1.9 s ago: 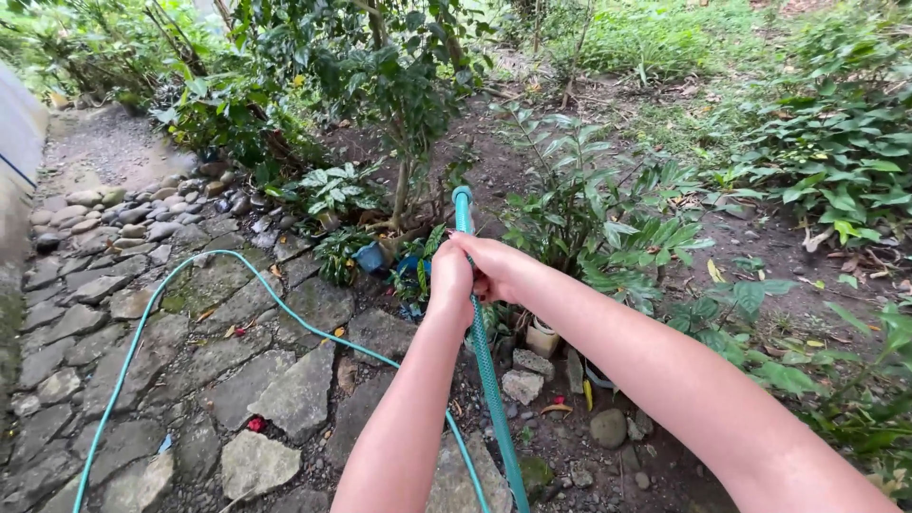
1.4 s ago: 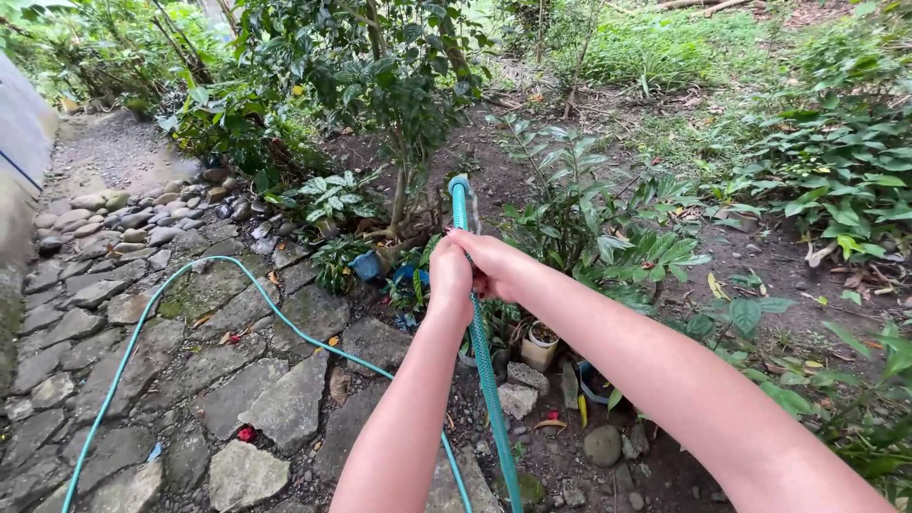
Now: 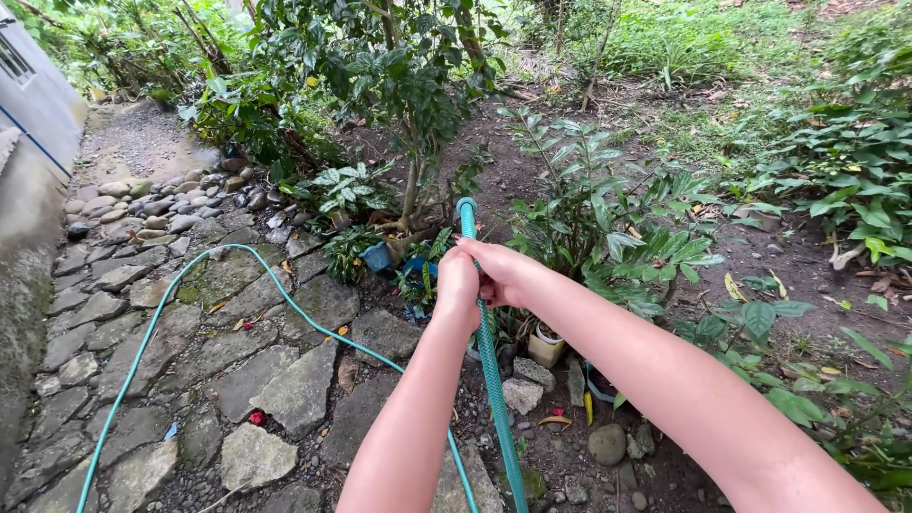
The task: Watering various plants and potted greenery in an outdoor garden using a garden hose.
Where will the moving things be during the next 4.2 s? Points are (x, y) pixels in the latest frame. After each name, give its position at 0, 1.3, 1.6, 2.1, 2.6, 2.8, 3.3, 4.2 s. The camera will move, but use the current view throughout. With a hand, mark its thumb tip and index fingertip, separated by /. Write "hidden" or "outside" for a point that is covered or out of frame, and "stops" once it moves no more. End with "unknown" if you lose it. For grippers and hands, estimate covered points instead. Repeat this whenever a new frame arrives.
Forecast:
teal garden hose: (489, 362) (487, 380) (488, 392) (479, 401) (480, 405) (493, 399) (528, 392) (515, 397)
left hand: (462, 249)/(479, 265) (464, 268)/(482, 283) (465, 282)/(483, 297) (459, 293)/(477, 307) (458, 295)/(476, 307) (472, 288)/(490, 301) (516, 278)/(533, 291) (503, 283)/(519, 295)
right hand: (454, 236)/(462, 252) (457, 268)/(459, 282) (459, 283)/(465, 301) (452, 297)/(460, 313) (451, 299)/(458, 315) (464, 290)/(474, 306) (506, 284)/(514, 302) (491, 290)/(500, 311)

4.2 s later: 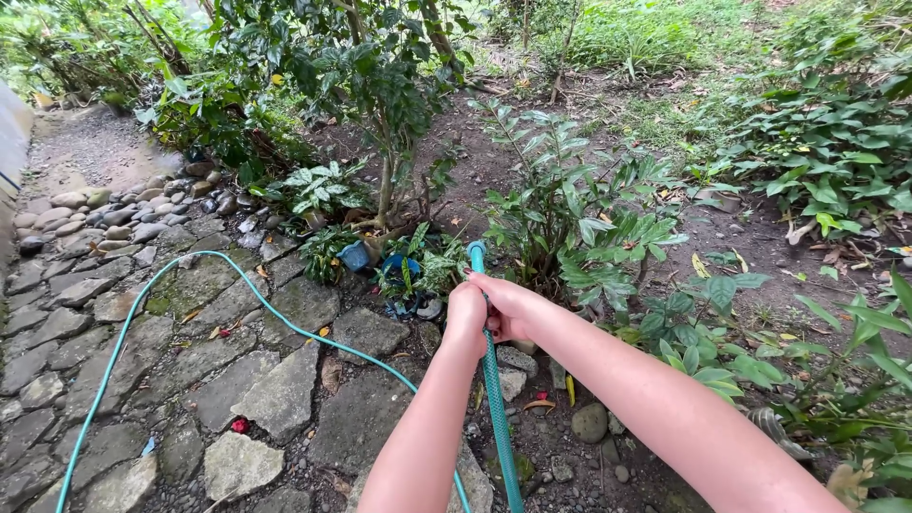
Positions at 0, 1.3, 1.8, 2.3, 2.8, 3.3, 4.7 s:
teal garden hose: (492, 376) (520, 353) (537, 333) (542, 329) (529, 329) (539, 327) (517, 315)
left hand: (474, 267)/(491, 278) (509, 233)/(526, 243) (535, 213)/(553, 223) (542, 210)/(559, 218) (538, 212)/(550, 222) (543, 229)/(556, 236) (516, 203)/(517, 211)
right hand: (464, 275)/(474, 296) (498, 236)/(507, 261) (528, 212)/(533, 226) (536, 207)/(541, 222) (556, 202)/(550, 207) (545, 197)/(538, 198) (496, 201)/(500, 204)

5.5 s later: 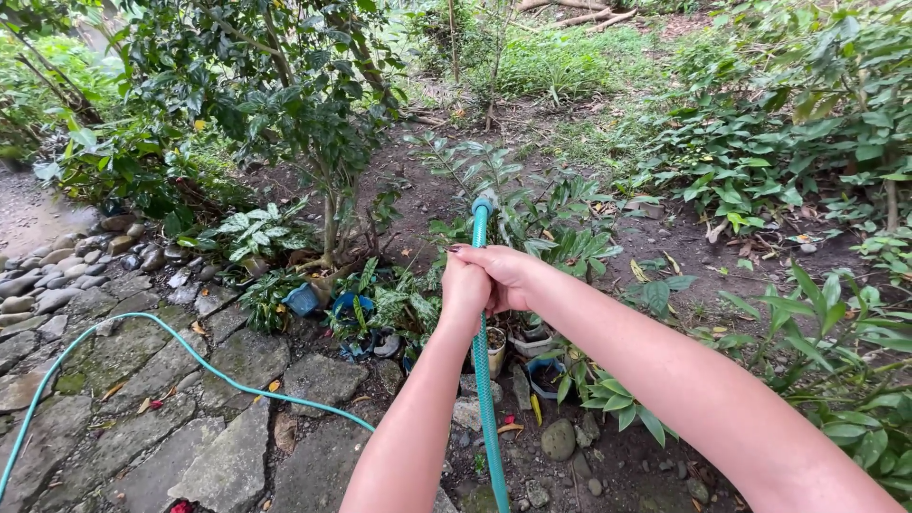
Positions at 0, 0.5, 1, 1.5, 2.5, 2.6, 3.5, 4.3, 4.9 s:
teal garden hose: (482, 365) (482, 378) (454, 398) (435, 414) (451, 315) (447, 308) (338, 271) (345, 330) (385, 336)
left hand: (476, 252)/(477, 251) (478, 267)/(480, 259) (452, 292)/(457, 277) (433, 309)/(441, 286) (442, 224)/(448, 207) (438, 216)/(446, 200) (362, 191)/(370, 183) (367, 260)/(376, 256) (391, 255)/(397, 256)
right hand: (449, 251)/(458, 262) (453, 260)/(463, 269) (433, 280)/(444, 285) (420, 292)/(430, 296) (431, 225)/(437, 244) (430, 220)/(436, 237) (392, 230)/(394, 236) (341, 263)/(346, 273) (378, 266)/(390, 274)

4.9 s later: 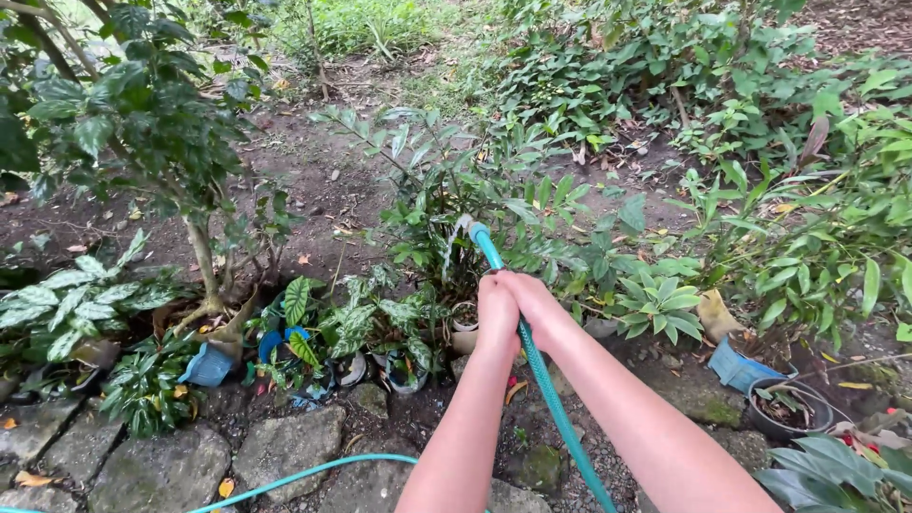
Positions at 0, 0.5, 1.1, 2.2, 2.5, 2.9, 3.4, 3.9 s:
teal garden hose: (536, 362) (559, 363) (570, 358) (469, 411) (478, 412) (483, 411) (489, 408) (520, 426)
left hand: (497, 264)/(485, 262) (519, 260)/(506, 259) (526, 258)/(513, 259) (471, 311)/(468, 307) (481, 314)/(480, 311) (485, 316)/(484, 314) (493, 316)/(493, 316) (527, 338)/(527, 337)
right hand: (490, 283)/(489, 287) (514, 272)/(512, 276) (534, 268)/(528, 265) (468, 316)/(455, 331) (467, 322)/(457, 332) (470, 324)/(455, 333) (478, 321)/(462, 333) (514, 346)/(496, 353)

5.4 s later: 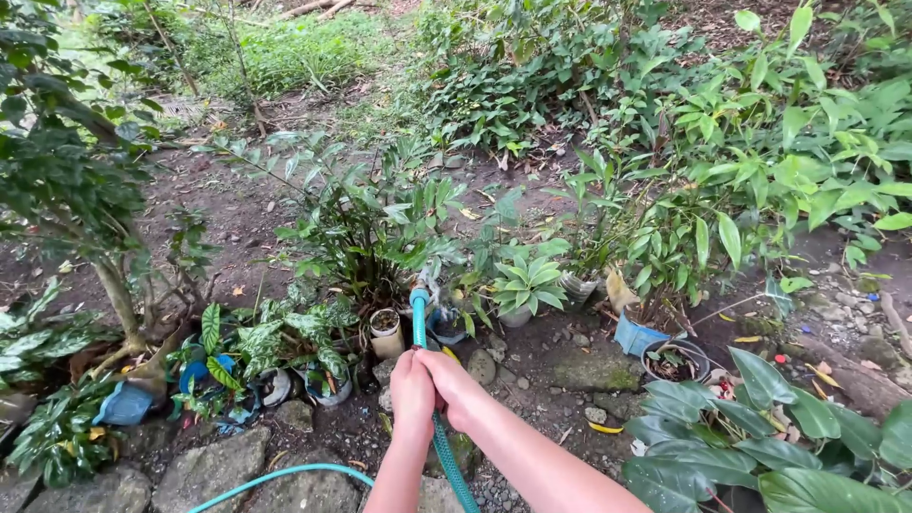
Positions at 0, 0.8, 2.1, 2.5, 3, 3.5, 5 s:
teal garden hose: (440, 442) (408, 343) (430, 327) (437, 327) (444, 327) (446, 325) (458, 327)
left hand: (427, 347)/(435, 348) (408, 266)/(418, 273) (427, 228)/(440, 238) (431, 229)/(444, 240) (438, 230)/(452, 240) (439, 228)/(454, 240) (468, 219)/(483, 231)
right hand: (418, 354)/(406, 368) (404, 265)/(405, 287) (410, 224)/(420, 249) (416, 227)/(425, 250) (421, 223)/(431, 249) (423, 221)/(432, 248) (468, 212)/(479, 228)

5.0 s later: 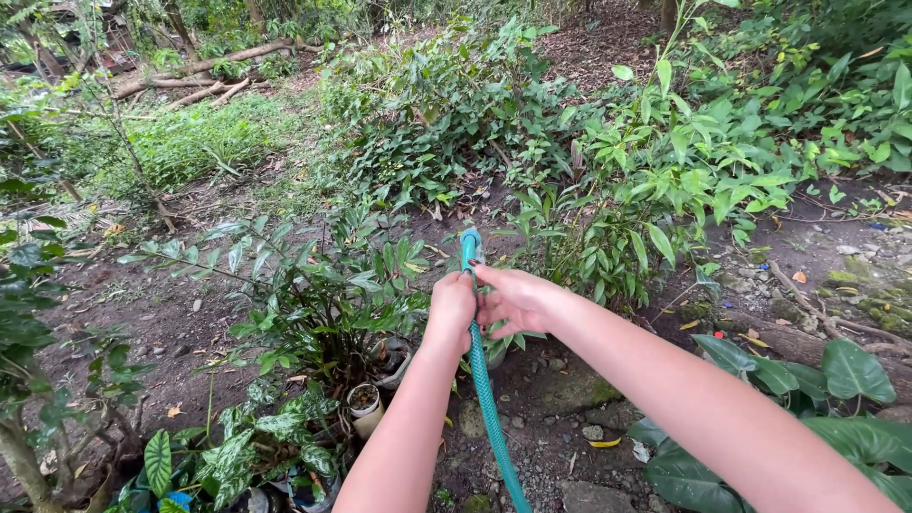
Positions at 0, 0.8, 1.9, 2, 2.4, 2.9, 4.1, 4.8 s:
teal garden hose: (480, 379) (489, 408) (508, 445) (508, 446) (510, 447) (511, 447) (515, 441) (504, 431)
left hand: (465, 275)/(481, 283) (473, 321)/(460, 308) (488, 348)/(476, 333) (488, 348)/(477, 333) (486, 348)/(475, 334) (488, 347)/(476, 332) (491, 344)/(481, 330) (473, 334)/(464, 322)
right hand: (471, 268)/(476, 281) (462, 322)/(455, 330) (467, 348)/(469, 335) (468, 348)/(470, 334) (469, 350)/(468, 336) (475, 351)/(469, 341) (480, 346)/(476, 336) (458, 328)/(455, 329)

